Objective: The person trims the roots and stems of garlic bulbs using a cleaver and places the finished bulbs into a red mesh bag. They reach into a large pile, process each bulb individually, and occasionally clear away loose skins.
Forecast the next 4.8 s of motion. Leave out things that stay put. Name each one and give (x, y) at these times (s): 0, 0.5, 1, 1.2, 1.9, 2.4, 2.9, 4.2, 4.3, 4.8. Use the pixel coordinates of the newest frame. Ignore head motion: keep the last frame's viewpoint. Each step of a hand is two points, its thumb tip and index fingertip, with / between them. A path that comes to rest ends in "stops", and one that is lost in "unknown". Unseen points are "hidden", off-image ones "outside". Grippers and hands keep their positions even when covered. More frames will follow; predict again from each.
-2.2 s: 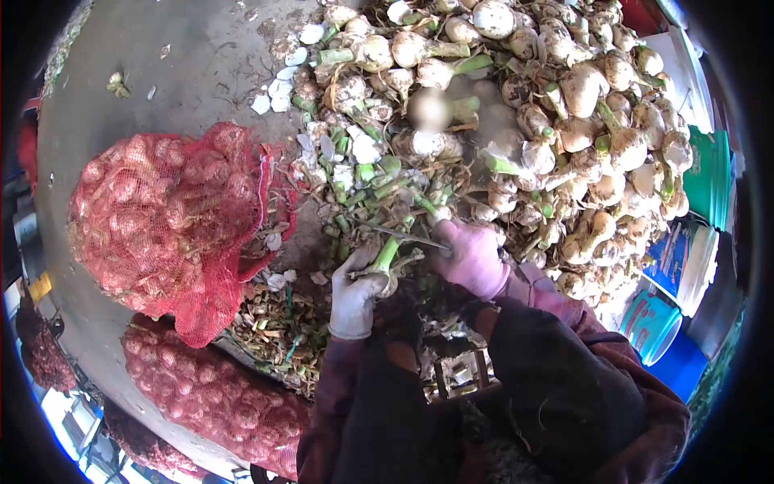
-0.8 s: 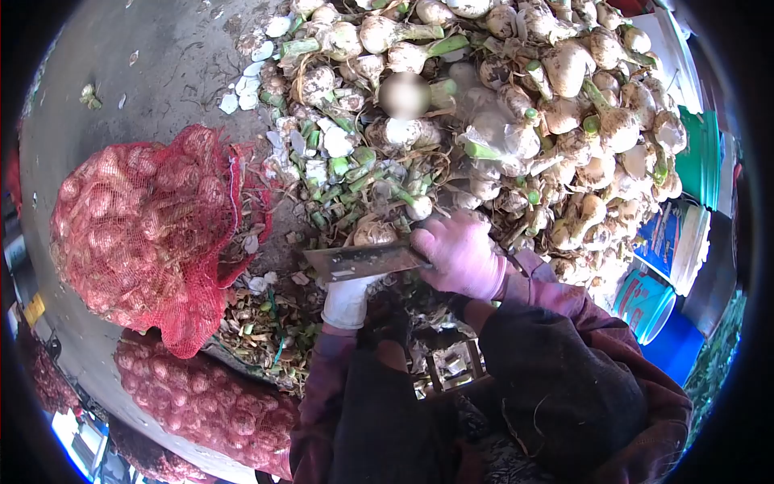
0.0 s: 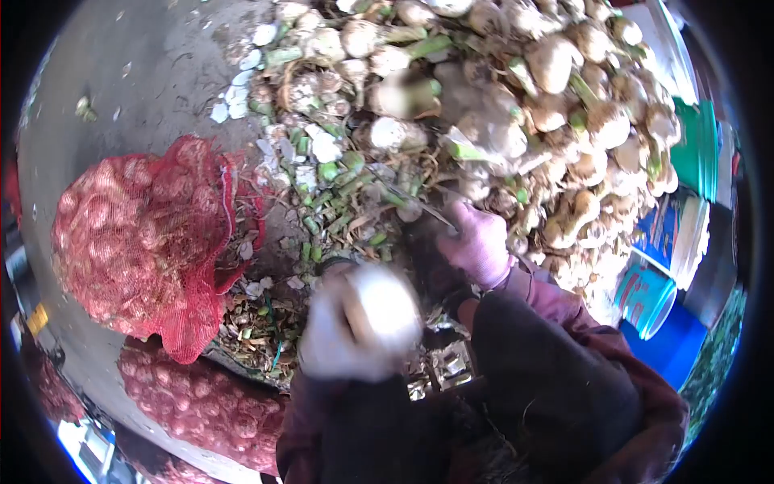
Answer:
metal cleaver: (414, 201) (448, 178) (442, 175) (441, 174) (443, 171) (442, 168) (443, 170) (404, 210) (377, 240) (352, 273)
open red mesh bag of garlic: (151, 246) (151, 246) (151, 246) (151, 246) (129, 247) (126, 247) (126, 246) (144, 245) stops
garlic bulb with green stem: (381, 309) (619, 79) stops
garlic bulb with stem: hidden hidden hidden hidden hidden hidden hidden (368, 234) (369, 233) (355, 244)
clump of garlic skins and stem trimmings: (333, 218) (344, 180) (284, 217) (270, 312) (258, 323) hidden hidden hidden hidden hidden
left hand: (359, 283)/(366, 251) (387, 215)/(366, 163) (307, 234)/(280, 221) (300, 323)/(278, 311) (179, 285)/(168, 286) (170, 187)/(147, 194) (205, 205)/(182, 211) (358, 263)/(344, 222) (366, 267)/(350, 225) (344, 268)/(331, 236)
right hand: (437, 232)/(445, 220) (445, 220)/(448, 206) (442, 220)/(443, 210) (442, 219)/(445, 210) (442, 217)/(443, 210) (438, 217)/(440, 208) (438, 217)/(440, 206) (426, 245)/(430, 230) (421, 253)/(421, 233) (411, 271)/(400, 247)

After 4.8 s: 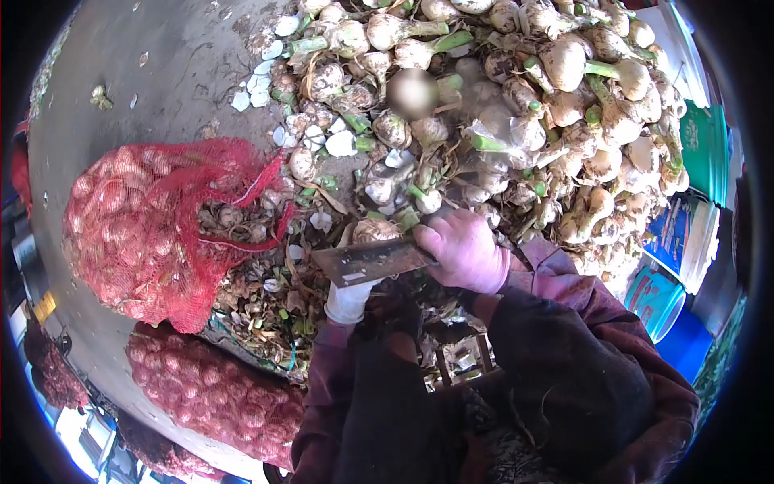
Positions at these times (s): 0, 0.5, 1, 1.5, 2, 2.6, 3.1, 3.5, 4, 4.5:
metal cleaver: (373, 260) (437, 222) (402, 226) (424, 202) (415, 193) (378, 235) (425, 199) (393, 193) (394, 204) (410, 201)
garlic bulb with stem: (375, 234) (360, 260) (360, 245) (294, 234) (430, 80) stops
garlic bulb with green stem: (302, 163) (302, 163) (302, 163) (297, 166) (291, 169) (383, 212) (412, 325) (383, 222) (367, 259) (320, 176)
left hand: (363, 257)/(351, 225) (317, 254)/(363, 250) (334, 242)/(347, 216) (276, 229)/(286, 192) (310, 190)/(286, 153) (362, 235)/(364, 211) (411, 334)/(388, 252) (402, 244)/(363, 196) (336, 251)/(347, 225) (321, 174)/(291, 158)
right hand: (431, 261)/(421, 236) (446, 225)/(449, 213) (426, 246)/(427, 233) (447, 241)/(446, 224) (437, 233)/(441, 218) (428, 246)/(429, 221) (441, 220)/(444, 208) (423, 247)/(424, 232) (421, 240)/(425, 220) (436, 241)/(434, 224)

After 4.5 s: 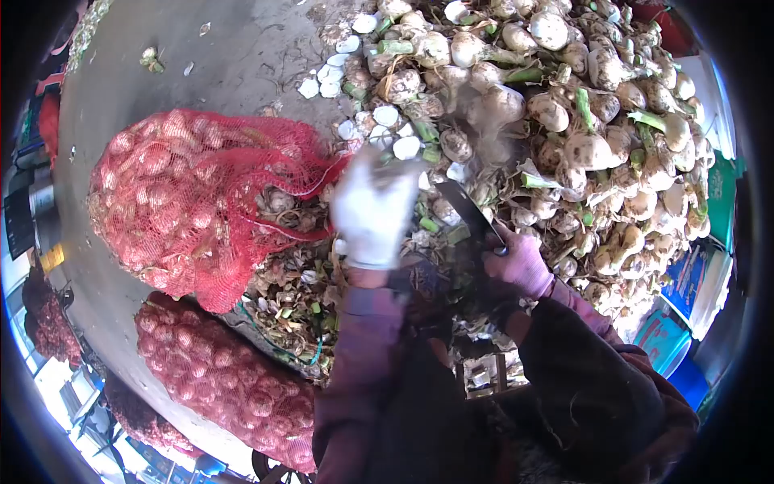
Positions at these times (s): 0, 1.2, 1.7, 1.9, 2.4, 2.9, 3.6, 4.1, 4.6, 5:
metal cleaver: (468, 214) (471, 212) (470, 214) (469, 210) (470, 208) (470, 208) (469, 208) (461, 236) (439, 249) (426, 258)
open red mesh bag of garlic: (200, 203) (200, 203) (200, 203) (196, 203) (192, 201) (196, 204) (204, 210) (216, 206) stops
garlic bulb with green stem: (389, 175) (564, 148) stops
left hand: (403, 173)/(370, 153) (493, 141)/(488, 104) (323, 218)/(323, 211) (255, 224)/(258, 215) (296, 156)/(275, 152) (256, 182)/(254, 180) (349, 214)/(329, 199) (439, 268)/(430, 219) (436, 255)/(427, 224) (439, 265)/(420, 229)
right hand: (487, 255)/(486, 240) (480, 251)/(484, 236) (482, 251)/(484, 232) (480, 248)/(483, 233) (479, 249)/(484, 236) (480, 248)/(486, 237) (480, 248)/(484, 234) (488, 253)/(495, 237) (484, 266)/(488, 242) (479, 271)/(479, 247)

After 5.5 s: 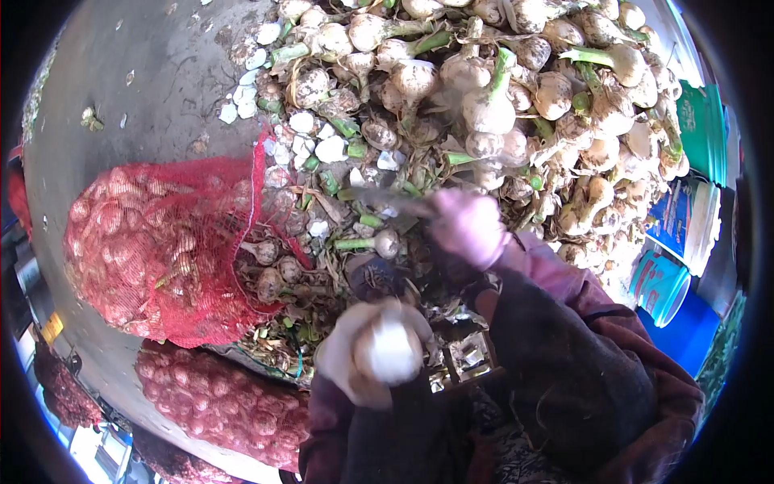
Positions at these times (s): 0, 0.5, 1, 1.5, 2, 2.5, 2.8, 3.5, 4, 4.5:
metal cleaver: (393, 201) (386, 202) (407, 212) (411, 189) (375, 261) (397, 202) (386, 209) (383, 202) (401, 199) (416, 197)
garlic bulb with green stem: (387, 348) (366, 230) (331, 280) (539, 146) (539, 146) hidden hidden hidden hidden hidden
small garlic bulb with stem: (387, 243) (385, 243) (384, 243) (383, 243) (379, 237) (373, 238) (381, 234) (371, 255) (445, 218) hidden
left hand: (350, 295)/(380, 274) (358, 229)/(351, 203) (304, 256)/(329, 203) (389, 260)/(373, 228) (360, 254)/(357, 225) (405, 269)/(368, 219) (387, 246)/(367, 213) (388, 271)/(381, 243) (444, 234)/(417, 162) (247, 215)/(241, 205)
right hand: (438, 221)/(439, 213) (422, 246)/(422, 230) (440, 239)/(439, 225) (439, 236)/(441, 223) (429, 259)/(421, 235) (433, 237)/(432, 219) (422, 246)/(422, 228) (417, 241)/(422, 225) (444, 252)/(432, 232) (436, 242)/(443, 231)

